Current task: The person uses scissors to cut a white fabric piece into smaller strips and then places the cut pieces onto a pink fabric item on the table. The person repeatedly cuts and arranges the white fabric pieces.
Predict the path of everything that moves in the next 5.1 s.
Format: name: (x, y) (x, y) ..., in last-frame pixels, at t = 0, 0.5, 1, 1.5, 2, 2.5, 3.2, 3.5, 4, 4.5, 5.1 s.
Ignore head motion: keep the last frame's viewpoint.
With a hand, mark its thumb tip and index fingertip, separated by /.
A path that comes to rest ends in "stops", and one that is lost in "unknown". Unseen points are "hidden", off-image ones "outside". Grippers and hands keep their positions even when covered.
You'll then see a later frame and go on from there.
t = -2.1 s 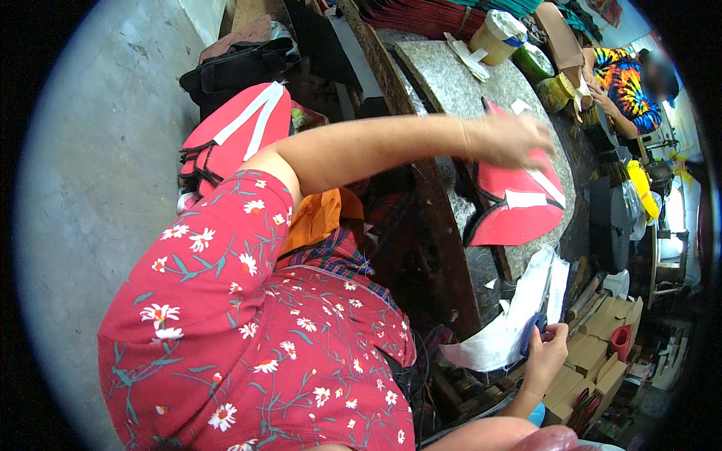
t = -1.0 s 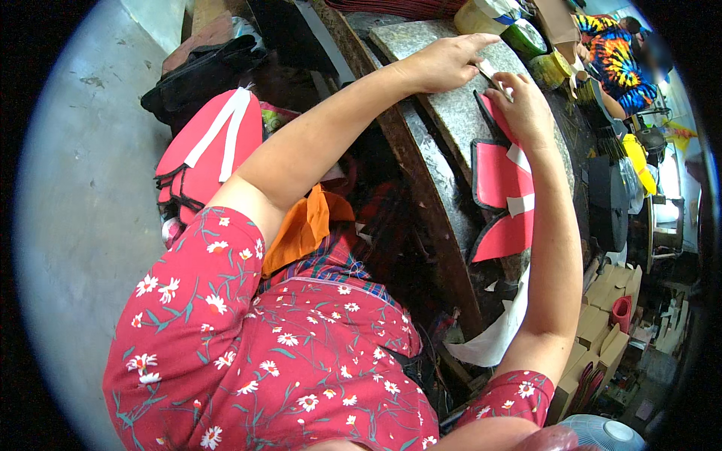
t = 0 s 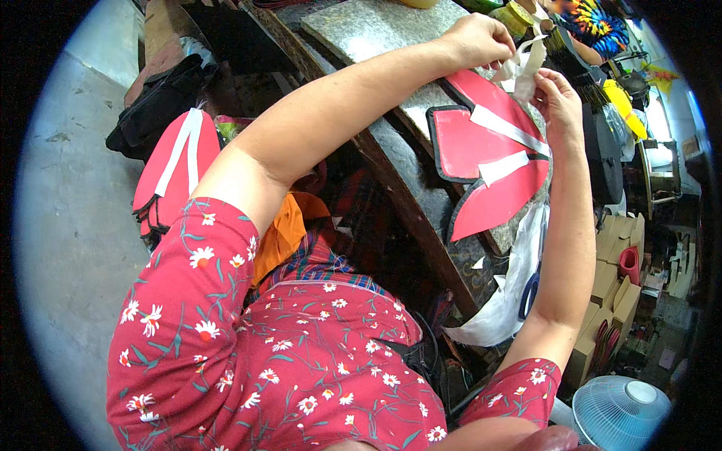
white fabric strip: (510, 77) (503, 109) (489, 97) (523, 133) (534, 193) (511, 219) (545, 242) (551, 191) (519, 161) (522, 160) (557, 158)
bunch of white fabric scraps: (528, 65) (530, 66) (518, 74) (521, 97) stops
left hand: (510, 55)/(513, 55) (510, 94)/(524, 88) (518, 83)/(515, 92) (528, 137)/(516, 136) (518, 206)/(509, 199) (544, 214)/(546, 198) (503, 191)/(516, 179) (464, 206)/(484, 194) (480, 201)/(495, 187) (481, 196)/(496, 182) (486, 190)/(502, 178)
right hand: (537, 74)/(534, 70) (513, 82)/(530, 63) (526, 84)/(545, 63) (512, 157)/(529, 112) (556, 184)/(548, 184) (538, 210)/(532, 206) (551, 208)/(540, 210) (557, 191)/(552, 195) (522, 155)/(518, 161) (530, 154)/(528, 163) (554, 163)/(551, 156)

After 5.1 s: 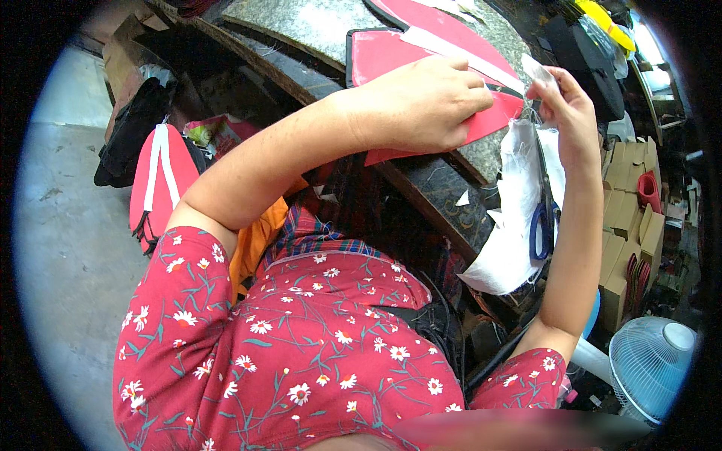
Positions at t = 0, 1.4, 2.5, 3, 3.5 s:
white fabric strip: (538, 73) (533, 103) (533, 93) (489, 88) (495, 87)
left hand: (461, 121)/(477, 105) (412, 216)/(463, 209) (505, 73)/(490, 62) (452, 125)/(457, 106) (457, 119)/(464, 101)
right hand: (535, 79)/(532, 74) (522, 94)/(522, 80) (546, 89)/(542, 84) (507, 79)/(505, 81) (511, 85)/(511, 84)

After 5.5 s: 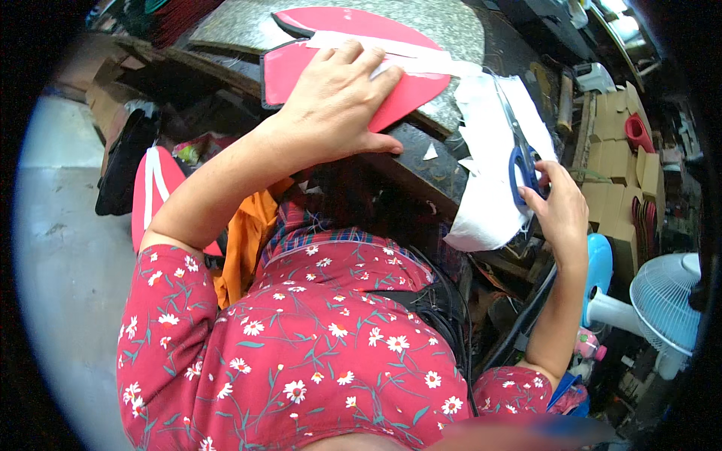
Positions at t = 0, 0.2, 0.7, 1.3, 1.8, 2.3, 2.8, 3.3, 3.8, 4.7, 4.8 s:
blue-handled scissors: (520, 150) (531, 153) (514, 140) (498, 121) (519, 120) (570, 172) (558, 158) (524, 132) (521, 132) (512, 129) (512, 129)
pink shoe upper with black trim: (359, 56) (341, 55) (341, 58) (342, 60) (341, 53) (336, 46) stops
large white fabric piece: (492, 169) (492, 169) (492, 169) (492, 169) (492, 169) (505, 171) (497, 91) outside outside (332, 81) (307, 102)
left hand: (399, 127)/(399, 67) (399, 94)/(387, 70) (417, 105)/(423, 57) (416, 115)/(424, 65) (416, 96)/(419, 53) (502, 135)/(490, 79) (513, 39)/(519, 21) outside outside (279, 2)/outside (252, 32)/(272, 22)
right hand: (533, 177)/(544, 167) (538, 177)/(538, 167) (503, 163)/(519, 157) (484, 140)/(503, 148) (518, 125)/(515, 136) (562, 177)/(559, 184) (550, 162)/(556, 160) (531, 143)/(545, 138) (531, 141)/(540, 136) (423, 242)/(438, 171) (435, 261)/(420, 193)

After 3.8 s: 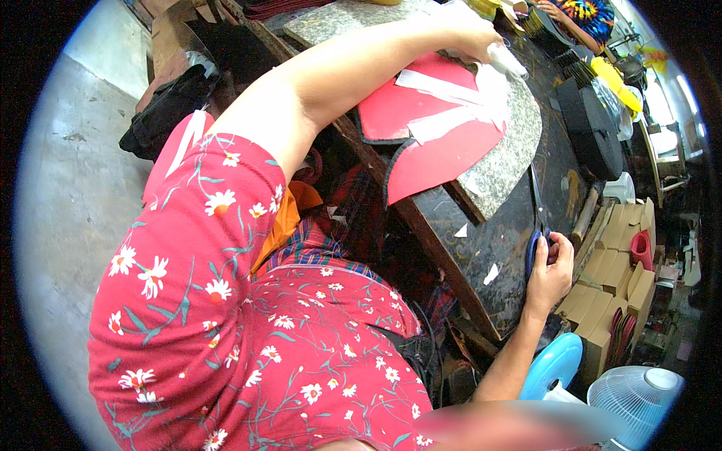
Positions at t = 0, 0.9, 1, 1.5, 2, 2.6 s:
large white fabric piece: (491, 70) (427, 144) (397, 151) (341, 231) (343, 243) (276, 156)
left hand: (483, 46)/(482, 40) (402, 49)/(413, 47) (370, 65)/(386, 61) (352, 205)/(351, 215) (368, 226)/(362, 226) (271, 120)/(263, 110)
right hand: (544, 239)/(553, 236) (428, 298)/(461, 242) (436, 317)/(441, 256) (481, 270)/(488, 249) (490, 248)/(496, 251) (494, 282)/(498, 262)

